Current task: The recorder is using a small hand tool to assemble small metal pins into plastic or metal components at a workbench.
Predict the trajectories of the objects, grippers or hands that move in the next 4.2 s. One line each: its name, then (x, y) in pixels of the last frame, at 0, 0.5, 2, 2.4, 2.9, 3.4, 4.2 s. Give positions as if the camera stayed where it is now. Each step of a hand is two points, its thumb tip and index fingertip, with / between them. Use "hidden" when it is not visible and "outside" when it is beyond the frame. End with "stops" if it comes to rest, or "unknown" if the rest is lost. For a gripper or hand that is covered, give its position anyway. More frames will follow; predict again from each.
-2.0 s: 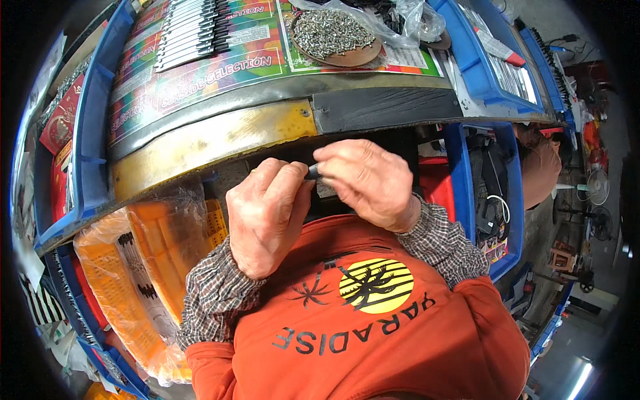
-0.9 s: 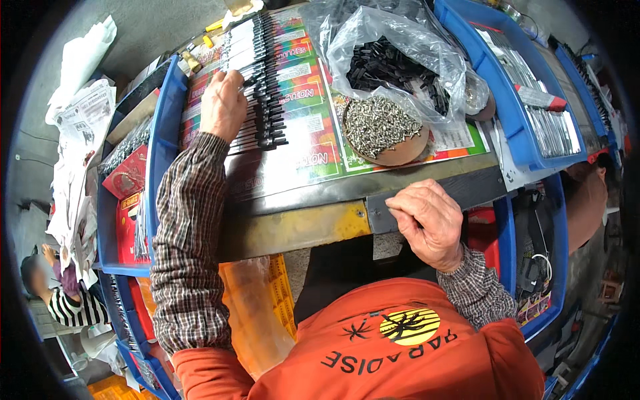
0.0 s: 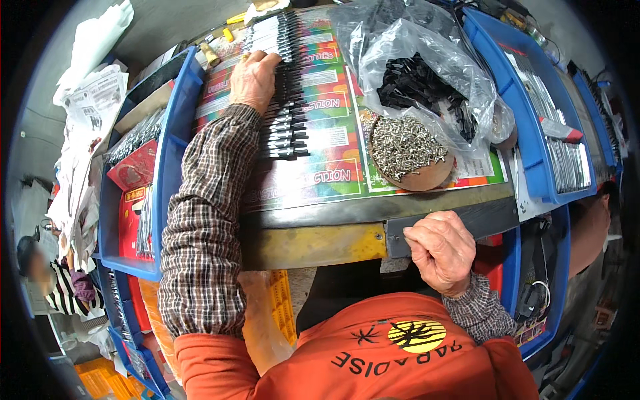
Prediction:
left hand: (269, 65)/(276, 57) (282, 100)/(289, 93) (156, 170)/(155, 164) (158, 166)/(159, 159) (164, 151)/(165, 146) (165, 132)/(166, 131) (122, 192)/(122, 185)
right hand: (408, 237)/(410, 227) (419, 227)/(420, 222) (437, 167)/(435, 154) (407, 166)/(413, 158) (403, 165)/(411, 156) (389, 158)/(397, 149) (422, 197)/(421, 190)

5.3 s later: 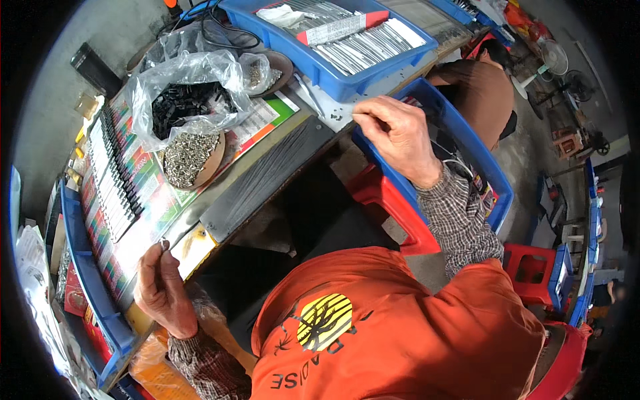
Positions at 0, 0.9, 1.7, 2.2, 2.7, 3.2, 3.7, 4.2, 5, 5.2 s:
silver metal compass leg: (164, 246) (184, 248) (193, 249) (194, 252) (205, 248) (216, 271) (221, 264) (228, 265) stops
silver metal compass leg: hidden hidden hidden hidden (277, 109) (235, 243) (242, 248) (236, 259) stops
left hand: (165, 257)/(162, 247) (184, 257)/(183, 251) (192, 258)/(190, 252) (192, 260)/(192, 257) (205, 260)/(200, 254) (215, 270)/(215, 259) (224, 266)/(224, 259) (228, 267)/(230, 260) stops
right hand: (361, 116)/(360, 111) (357, 53)/(360, 48) (338, 57)/(351, 53) (344, 53)/(347, 53) (285, 132)/(288, 124) (242, 255)/(241, 252) (250, 258)/(234, 253) (246, 266)/(213, 246) stops

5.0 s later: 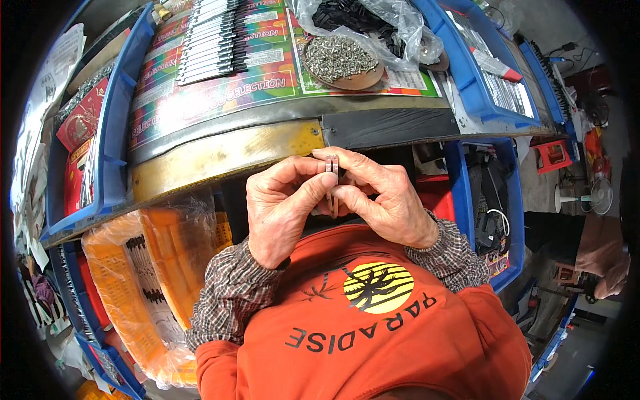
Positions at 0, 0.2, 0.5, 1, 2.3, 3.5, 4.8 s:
silver metal compass leg: (329, 174) (329, 174) (329, 172) (337, 201) (312, 147) (305, 146) (319, 190)
silver metal compass leg: (335, 175) (335, 175) (335, 173) (343, 203) (314, 152) (308, 151) (324, 191)
black plastic compass cap: hidden hidden hidden hidden hidden (369, 28) (336, 175)
left hand: (328, 179)/(333, 170) (329, 180)/(334, 173) (330, 178)/(334, 172) (338, 207)/(337, 205) (302, 159)/(303, 147) (295, 162)/(294, 151) (313, 199)/(315, 186)
right hand: (339, 188)/(323, 149) (338, 188)/(322, 150) (336, 187)/(320, 148) (350, 198)/(342, 187) (347, 33)/(345, 27) (382, 26)/(381, 23) (352, 167)/(349, 158)

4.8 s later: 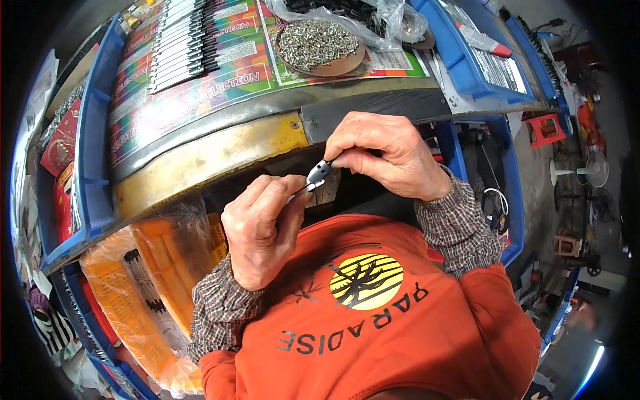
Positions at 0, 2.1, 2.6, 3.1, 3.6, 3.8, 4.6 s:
silver metal compass leg: (304, 188) (314, 214) (313, 214) (321, 222) hidden hidden hidden
silver metal compass leg: (310, 188) (318, 215) (318, 215) (323, 224) hidden hidden hidden
black plastic compass cap: (320, 171) (325, 205) (325, 204) (332, 213) stops
left hand: (299, 197)/(299, 184) (310, 220)/(312, 209) (313, 219)/(312, 209) (317, 224)/(318, 216) stops
right hand: (337, 161)/(333, 152) (327, 214)/(319, 196) (329, 209)/(323, 195) (337, 218)/(331, 209) (330, 218)/(326, 209) stops

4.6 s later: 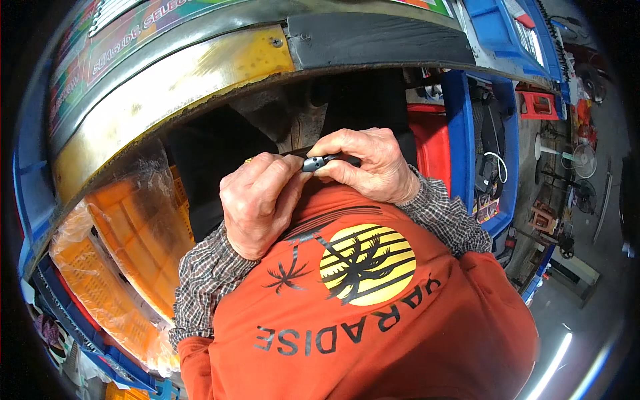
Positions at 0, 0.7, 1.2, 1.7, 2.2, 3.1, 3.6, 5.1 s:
black plastic compass cap: (315, 163) (316, 144) (274, 111) (265, 114) (277, 117) (293, 138) (291, 138) (271, 113)
left hand: (302, 174)/(298, 166) (296, 156)/(295, 141) (254, 133)/(250, 113) (247, 135)/(242, 118) (260, 135)/(255, 123) (278, 157)/(277, 134) (276, 156)/(276, 135) (252, 134)/(248, 114)
right hand: (318, 170)/(315, 157) (326, 153)/(319, 127) (348, 1)/outside outside (347, 16)/(357, 8) (314, 134)/(311, 117) (306, 133)/(304, 119) (321, 1)/outside

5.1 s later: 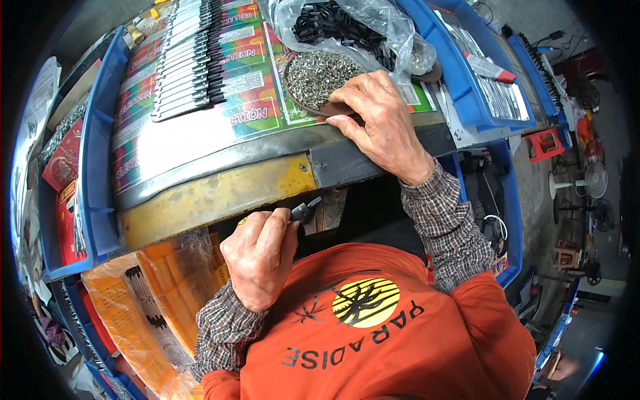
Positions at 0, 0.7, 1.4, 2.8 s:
black plastic compass cap: (301, 212) (304, 218) (311, 224) (220, 144)
left hand: (288, 226)/(286, 214) (291, 229)/(289, 222) (303, 234)/(299, 225) (213, 154)/(206, 146)
right hand: (331, 120)/(336, 98) (345, 126)/(348, 122) (319, 227)/(325, 216) (334, 146)/(340, 138)

